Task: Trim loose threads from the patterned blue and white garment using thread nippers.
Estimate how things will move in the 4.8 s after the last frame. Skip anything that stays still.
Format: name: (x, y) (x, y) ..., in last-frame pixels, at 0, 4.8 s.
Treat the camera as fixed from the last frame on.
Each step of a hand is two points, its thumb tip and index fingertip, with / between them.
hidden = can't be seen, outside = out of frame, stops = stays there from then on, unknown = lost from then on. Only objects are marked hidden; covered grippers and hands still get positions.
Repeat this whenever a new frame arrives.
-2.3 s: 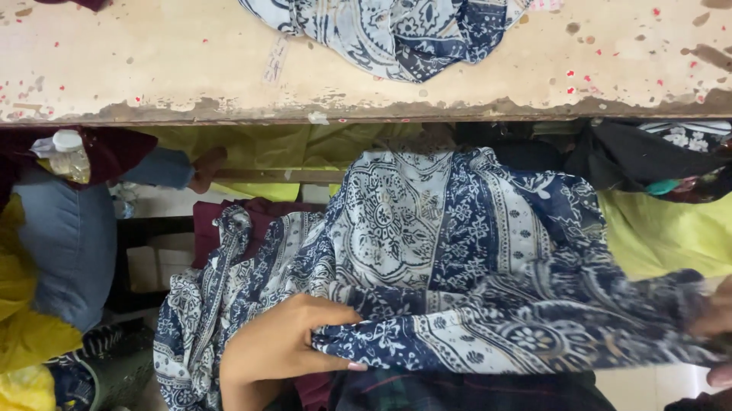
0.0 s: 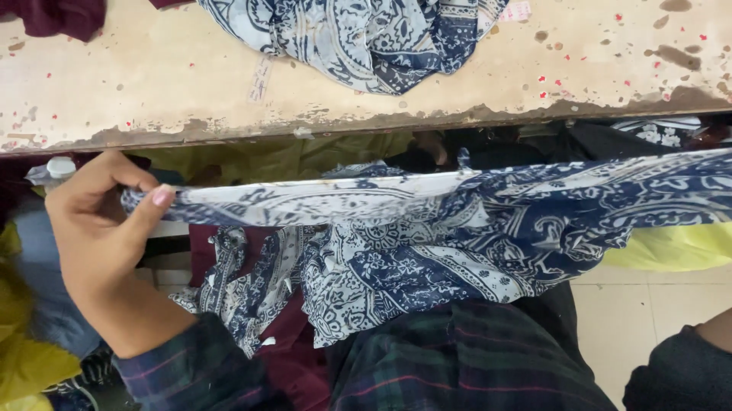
blue and white patterned garment: (457, 234) (438, 232)
left hand: (170, 183)/(159, 199) (347, 255)/(348, 264)

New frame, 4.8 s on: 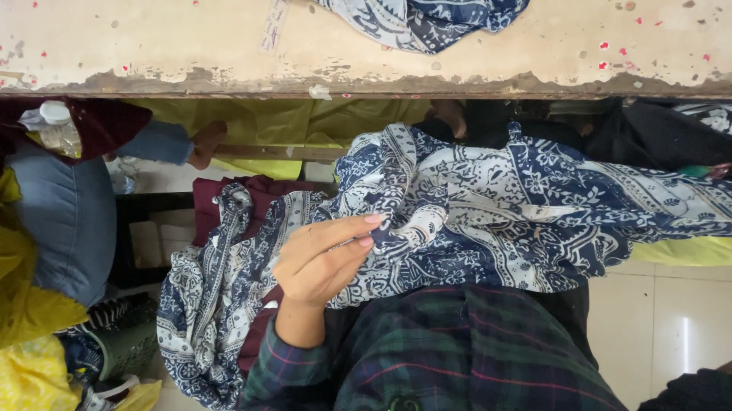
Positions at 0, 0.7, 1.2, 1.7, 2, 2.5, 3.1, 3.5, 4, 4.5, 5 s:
blue and white patterned garment: (480, 217) (481, 217) (484, 220) (473, 218) (473, 219) (470, 219) (474, 218) (475, 219) (483, 220) (483, 227) (475, 233)
green-handled thread nippers: hidden hidden (535, 209) (545, 213) (600, 279) (640, 256) (698, 203) (687, 198) (685, 205) (641, 222) (668, 218)
left hand: (376, 234)/(376, 243) (372, 233)/(372, 240) (361, 229)/(356, 237) (293, 213)/(273, 222) (289, 212)/(266, 222) (305, 213)/(283, 221) (363, 243)/(355, 246) (352, 248)/(338, 250) (372, 227)/(361, 230) (346, 250)/(335, 241) (86, 239)/(102, 250)

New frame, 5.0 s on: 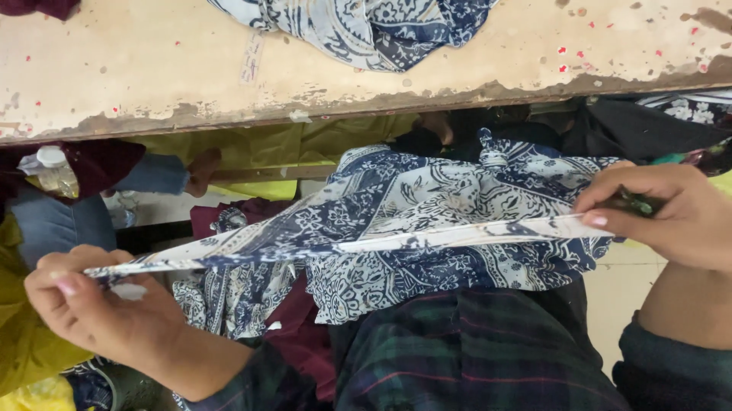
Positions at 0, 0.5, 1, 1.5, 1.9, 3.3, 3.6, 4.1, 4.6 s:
blue and white patterned garment: (446, 234) (465, 219) (463, 211) (460, 206) (460, 206) (448, 219) (443, 218) (446, 221) (450, 208)
green-handled thread nippers: (635, 203) hidden hidden hidden hidden (556, 227) (604, 220) (627, 212) (605, 199)
left hand: (71, 270)/(89, 280) (254, 245)/(253, 248) (418, 233)/(423, 244) (444, 231)/(440, 241) (445, 226)/(441, 237) (283, 236)/(301, 260) (289, 243)/(263, 265) (208, 231)/(198, 254) (466, 254)/(459, 222)
right hand: (587, 217)/(573, 214) (697, 146)/(685, 148) (527, 208)/(497, 208) (464, 260)/(460, 276) (465, 259)/(459, 281) (510, 236)/(502, 239) (553, 228)/(543, 227) (577, 216)/(566, 218) (565, 200)/(549, 198)

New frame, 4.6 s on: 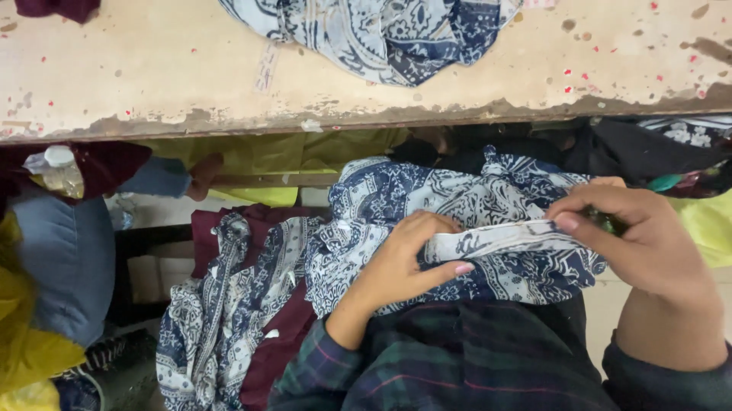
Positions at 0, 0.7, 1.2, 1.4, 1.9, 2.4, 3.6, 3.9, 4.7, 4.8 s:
blue and white patterned garment: (452, 223) (448, 223) (450, 217) (451, 223) (447, 213) (448, 213) (421, 247) (420, 243) (448, 229) (448, 227)
green-handled thread nippers: (602, 219) (548, 270) (598, 236) (602, 214) hidden hidden (593, 253) (630, 241) (653, 219) (621, 217)
left hand: (467, 269)/(460, 237) (460, 267)/(435, 263) (474, 276)/(477, 238) (488, 292)/(515, 256) (476, 289)/(490, 234) (475, 285)/(490, 234) (132, 274)/(14, 293) (140, 260)/(18, 258) (461, 266)/(420, 261) (457, 262)/(413, 264)
right hand: (563, 219)/(548, 216) (487, 263)/(487, 258) (539, 237)/(536, 233) (544, 209)/(538, 204) (503, 245)/(532, 263) (501, 246)/(531, 266) (559, 269)/(545, 260) (590, 247)/(577, 241) (607, 222)/(599, 221) (577, 218)/(570, 217)

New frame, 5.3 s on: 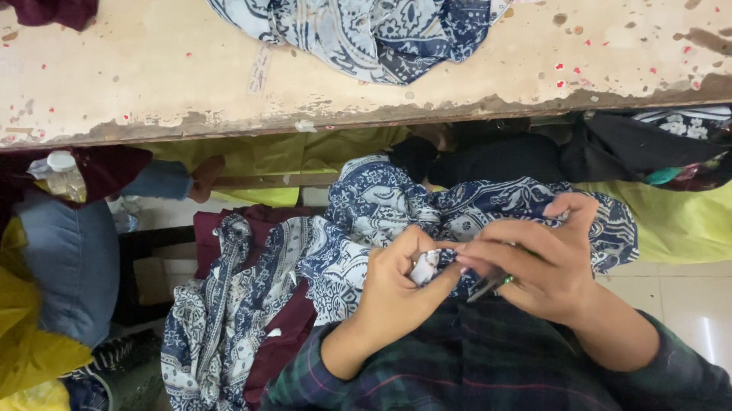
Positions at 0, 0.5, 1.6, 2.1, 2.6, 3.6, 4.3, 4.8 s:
blue and white patterned garment: (446, 223) (443, 226) (431, 218) (430, 216) (446, 234) (443, 227) stops
green-handled thread nippers: (494, 283) (498, 283) hidden hidden (545, 226) (546, 211) (514, 249) (519, 258)
left hand: (458, 264)/(426, 272) (458, 263)/(424, 271) (474, 280)/(469, 217) (468, 277)/(463, 207) (419, 258)/(420, 221) (448, 259)/(403, 252) (455, 275)/(410, 263) (457, 280)/(410, 263)
right hand: (478, 245)/(467, 247) (471, 242)/(471, 249) (536, 234)/(495, 228) (473, 243)/(473, 262) (516, 230)/(507, 236) (530, 203)/(508, 175) (492, 261)/(487, 242) (498, 258)/(485, 259)

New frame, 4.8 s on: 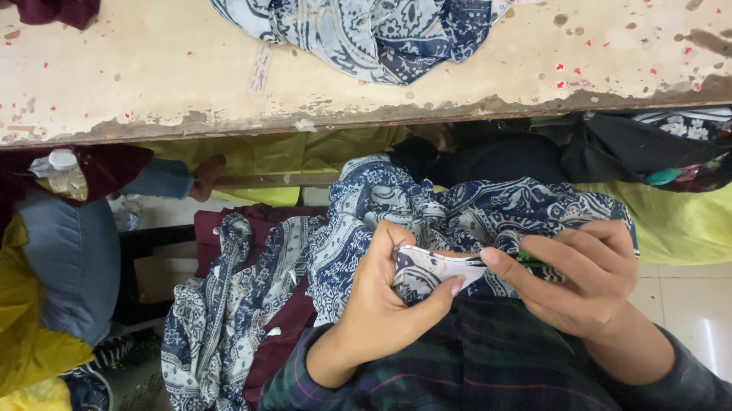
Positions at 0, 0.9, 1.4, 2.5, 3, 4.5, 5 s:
blue and white patterned garment: (446, 228) (445, 229) (445, 228) (431, 248) (433, 242) (439, 249) (438, 249)
green-handled thread nippers: (520, 259) (514, 259) (509, 260) (656, 221) (639, 222) (640, 231) (646, 227)
left hand: (458, 280)/(412, 263) (461, 278)/(420, 266) (462, 278)/(422, 269) (244, 265)/(198, 269) (258, 227)/(235, 229) (329, 244)/(276, 248) (331, 240)/(282, 242)
right hand: (500, 259)/(487, 259) (489, 262)/(481, 256) (501, 269)/(480, 262) (614, 213)/(601, 213) (593, 217)/(578, 223) (589, 226)/(578, 218) (586, 221)/(580, 240)

